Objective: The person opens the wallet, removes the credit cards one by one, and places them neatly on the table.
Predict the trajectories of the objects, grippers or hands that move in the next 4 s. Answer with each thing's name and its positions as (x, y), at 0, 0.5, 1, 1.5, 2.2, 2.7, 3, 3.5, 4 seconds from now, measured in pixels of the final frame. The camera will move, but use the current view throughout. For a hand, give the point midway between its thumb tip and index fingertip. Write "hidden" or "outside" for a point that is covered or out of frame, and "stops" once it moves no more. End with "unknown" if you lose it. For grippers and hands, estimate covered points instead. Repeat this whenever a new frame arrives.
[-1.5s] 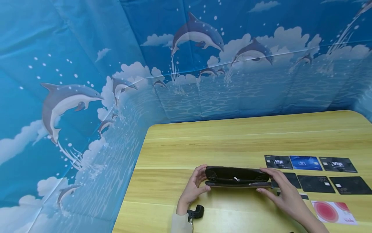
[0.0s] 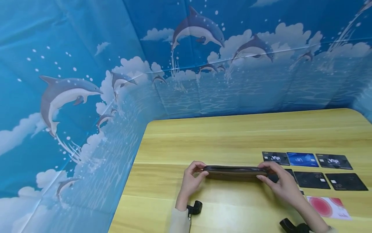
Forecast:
brown zippered wallet: (234, 173) (235, 172) (235, 172) (234, 171) (229, 166) (228, 169) (229, 172) stops
right hand: (263, 172) (265, 172) (266, 174) (265, 172) (260, 166) (256, 170) (256, 172) stops

